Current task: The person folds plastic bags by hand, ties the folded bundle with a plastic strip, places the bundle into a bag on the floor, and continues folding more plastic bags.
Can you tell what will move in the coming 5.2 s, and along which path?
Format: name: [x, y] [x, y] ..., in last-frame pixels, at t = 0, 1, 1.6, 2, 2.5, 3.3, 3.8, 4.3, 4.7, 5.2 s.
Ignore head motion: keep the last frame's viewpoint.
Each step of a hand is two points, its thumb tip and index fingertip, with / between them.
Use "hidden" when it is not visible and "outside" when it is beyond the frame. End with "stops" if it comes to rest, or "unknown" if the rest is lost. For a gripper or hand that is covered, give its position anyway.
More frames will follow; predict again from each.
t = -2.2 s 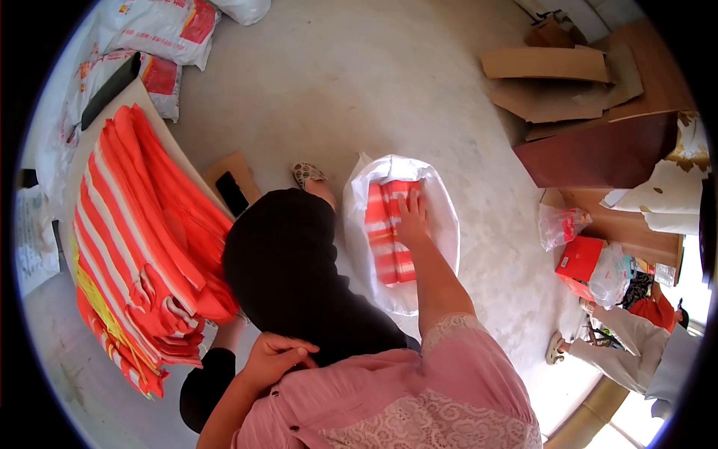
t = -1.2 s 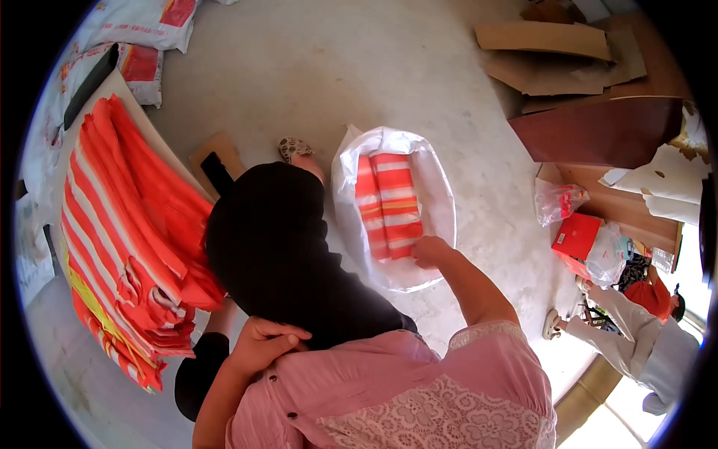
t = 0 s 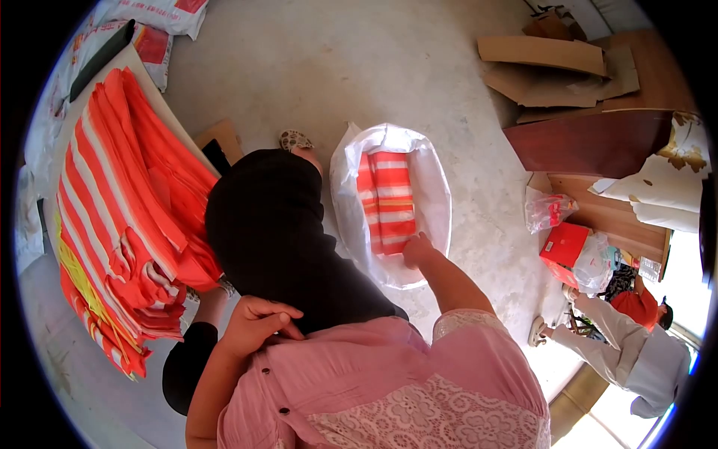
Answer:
red and white striped plastic bags: [110, 196] [110, 196] [110, 196] [110, 196] [112, 186] [112, 180] [109, 177] [108, 181] [112, 187] [115, 203]
left hand: [286, 316]/[298, 314] [288, 318]/[300, 315] [290, 317]/[303, 313] [247, 343]/[258, 318] [103, 291]/[92, 271] [107, 274]/[98, 262] [80, 286]/[73, 273] [69, 295]/[74, 283] [103, 318]/[91, 295] [113, 338]/[106, 320]
right hand: [404, 251]/[407, 243] [382, 246]/[377, 232] [386, 243]/[379, 232] [367, 195]/[355, 174] [133, 258]/[116, 259] [105, 251]/[101, 248] [102, 243]/[98, 239] [95, 235]/[99, 238] [101, 248]/[100, 247] [119, 284]/[104, 283]

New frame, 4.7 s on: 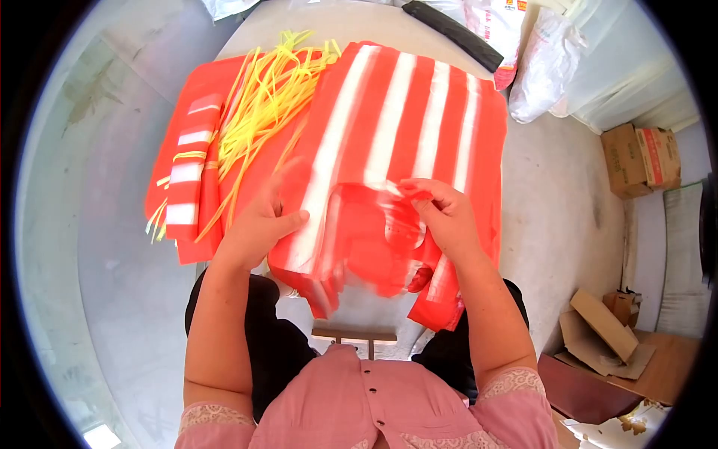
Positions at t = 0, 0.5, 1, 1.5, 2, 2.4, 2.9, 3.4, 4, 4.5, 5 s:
red and white striped plastic bags: [395, 135] [395, 156] [399, 156] [400, 153] [402, 141] [402, 142] [400, 143] [399, 143] [396, 145] [401, 152] [400, 151]
left hand: [308, 217]/[304, 171] [293, 248]/[308, 224] [325, 246]/[336, 227] [310, 207]/[319, 198] [342, 187]/[338, 175] [366, 204]/[380, 193] [384, 227]/[402, 214] [388, 233]/[404, 214] [388, 206]/[391, 203] [376, 235]/[407, 222] [371, 241]/[407, 225]
right hand: [414, 197]/[405, 188] [408, 250]/[393, 224] [334, 280]/[324, 268] [351, 253]/[350, 234] [410, 204]/[409, 186] [411, 210]/[412, 193] [417, 252]/[413, 243] [427, 232]/[425, 225] [494, 215]/[500, 189] [497, 287]/[464, 271] [460, 251]/[443, 236]

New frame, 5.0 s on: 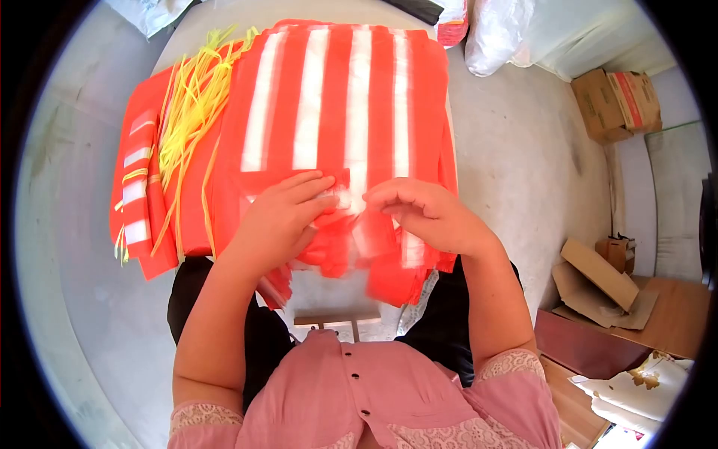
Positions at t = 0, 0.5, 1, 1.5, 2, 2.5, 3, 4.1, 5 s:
red and white striped plastic bags: [332, 121] [334, 120] [333, 122] [330, 120] [329, 120] [329, 118] [325, 113] [327, 110] [332, 148]
left hand: [300, 221]/[333, 198] [302, 220]/[333, 198] [301, 219]/[332, 198] [309, 224]/[321, 208] [308, 225]/[331, 206] [311, 220]/[329, 204] [321, 184]/[317, 171] [256, 195]/[260, 183] [264, 189]/[256, 193]
right hand: [398, 216]/[374, 203] [412, 213]/[391, 193] [377, 249]/[374, 238] [356, 184]/[360, 181] [346, 180]/[342, 170] [335, 184]/[330, 174] [339, 210]/[329, 201] [358, 194]/[343, 180] [408, 194]/[406, 175]

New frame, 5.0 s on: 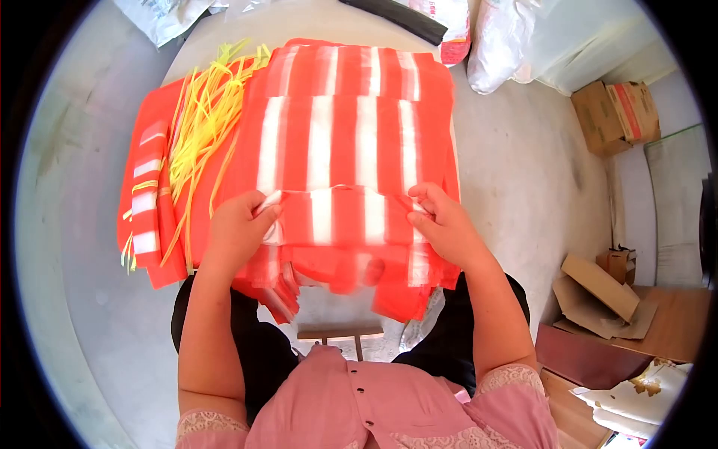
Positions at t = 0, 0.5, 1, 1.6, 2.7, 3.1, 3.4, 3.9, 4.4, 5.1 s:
red and white striped plastic bags: [342, 171] [342, 171] [338, 167] [346, 185] [348, 190] [345, 189] [346, 190] [341, 190] [343, 188] [346, 184]
left hand: [276, 208]/[268, 211] [257, 230]/[268, 203] [250, 242]/[263, 209] [241, 203]/[249, 201] [256, 198]/[250, 170] [254, 195]/[249, 170] [316, 218]/[331, 187] [285, 234]/[291, 182] [249, 199]/[245, 176] [291, 205]/[315, 169]
right hand: [413, 215]/[412, 197] [407, 229]/[405, 204] [427, 236]/[408, 200] [437, 197]/[434, 201] [432, 203]/[419, 179] [430, 203]/[431, 176] [341, 248]/[339, 189] [396, 232]/[387, 182] [431, 193]/[427, 170] [388, 201]/[367, 171]

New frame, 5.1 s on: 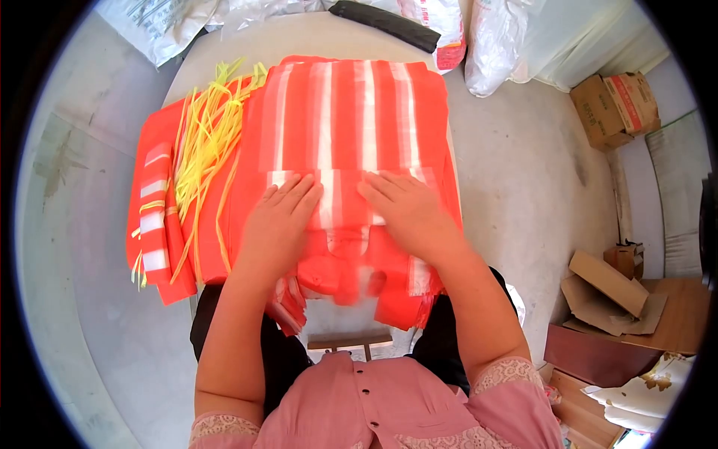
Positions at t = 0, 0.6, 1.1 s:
red and white striped plastic bags: [346, 200] [401, 196] [394, 212]
left hand: [293, 222]/[314, 186] [367, 261]/[362, 226] [372, 269]/[367, 205]
right hand: [387, 214]/[365, 186] [454, 168]/[459, 158] [417, 240]/[414, 230]

